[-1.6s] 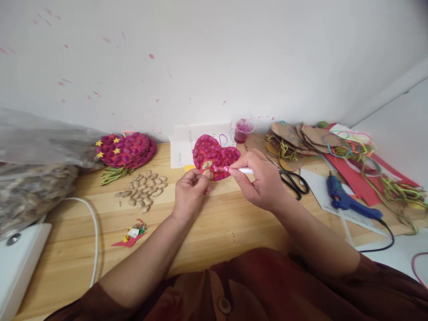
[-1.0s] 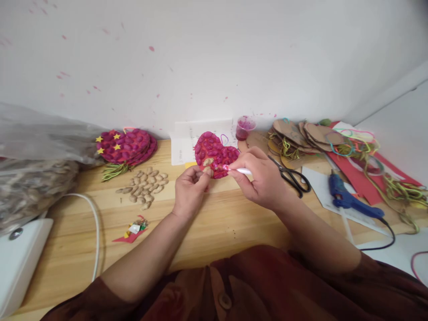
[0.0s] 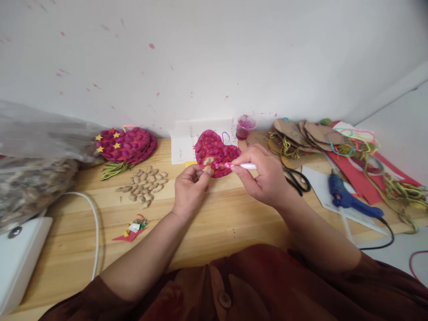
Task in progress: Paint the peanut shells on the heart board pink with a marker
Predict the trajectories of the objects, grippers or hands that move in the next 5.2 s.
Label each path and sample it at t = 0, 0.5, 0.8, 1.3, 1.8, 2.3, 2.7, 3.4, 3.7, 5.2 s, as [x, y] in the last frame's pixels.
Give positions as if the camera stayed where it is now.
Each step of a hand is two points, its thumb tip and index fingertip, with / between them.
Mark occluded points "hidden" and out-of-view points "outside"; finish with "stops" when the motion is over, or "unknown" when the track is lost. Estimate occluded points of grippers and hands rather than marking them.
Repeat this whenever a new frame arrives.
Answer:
white and pink marker: [237, 166] [240, 160] [242, 158] [239, 161] stops
right hand: [234, 167]/[235, 168] [239, 161]/[239, 161] [241, 157]/[242, 158] [238, 162]/[238, 162] [236, 167]/[238, 167] [238, 164]/[239, 164] [239, 163]/[240, 162] [239, 163]/[240, 163] [241, 161]/[241, 162] [238, 164]/[239, 164]

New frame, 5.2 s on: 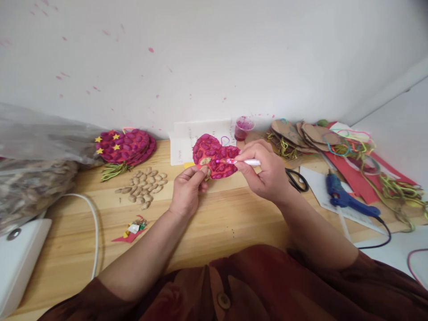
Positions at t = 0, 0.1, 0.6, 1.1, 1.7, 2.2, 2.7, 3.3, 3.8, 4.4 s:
white and pink marker: [240, 162] [237, 163] [238, 163] [238, 163] [237, 161] [266, 111] [249, 118] [249, 140] [235, 164] [239, 163]
left hand: [210, 167]/[206, 174] [210, 167]/[206, 174] [209, 167]/[205, 173] [211, 167]/[206, 173] [212, 167]/[207, 172] [212, 166]/[207, 171] [212, 166]/[208, 172] [213, 167]/[209, 174] [217, 171]/[214, 173] [216, 174]/[217, 173]
right hand: [236, 164]/[237, 165] [235, 166]/[236, 166] [236, 166]/[236, 166] [237, 162]/[238, 163] [237, 161]/[237, 162] [266, 106]/[267, 109] [245, 117]/[247, 120] [252, 136]/[251, 137] [234, 165]/[237, 162] [236, 163]/[240, 163]

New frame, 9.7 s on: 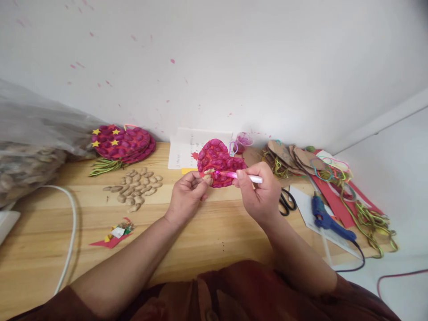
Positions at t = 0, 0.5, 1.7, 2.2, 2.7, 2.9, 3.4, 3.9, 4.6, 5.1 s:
white and pink marker: [239, 177] [242, 173] [234, 176] [238, 175] [234, 179] [231, 178] stops
right hand: [239, 173]/[243, 177] [240, 172]/[243, 175] [235, 174]/[239, 178] [238, 173]/[241, 177] [232, 179]/[235, 178] stops

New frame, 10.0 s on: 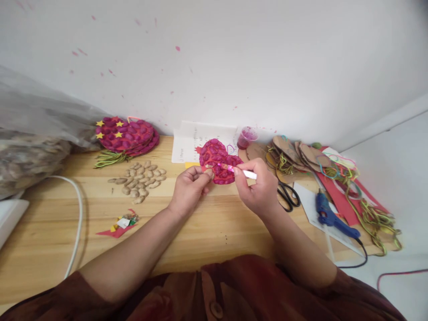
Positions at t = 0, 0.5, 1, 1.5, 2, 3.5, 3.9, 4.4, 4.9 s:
right hand: [236, 170]/[237, 171] [235, 172]/[237, 172] [232, 174]/[233, 175] [232, 174]/[233, 176] [232, 174]/[233, 174] [232, 178]/[231, 176] [233, 178]/[231, 179] [235, 174]/[233, 175] [234, 175]/[233, 173]

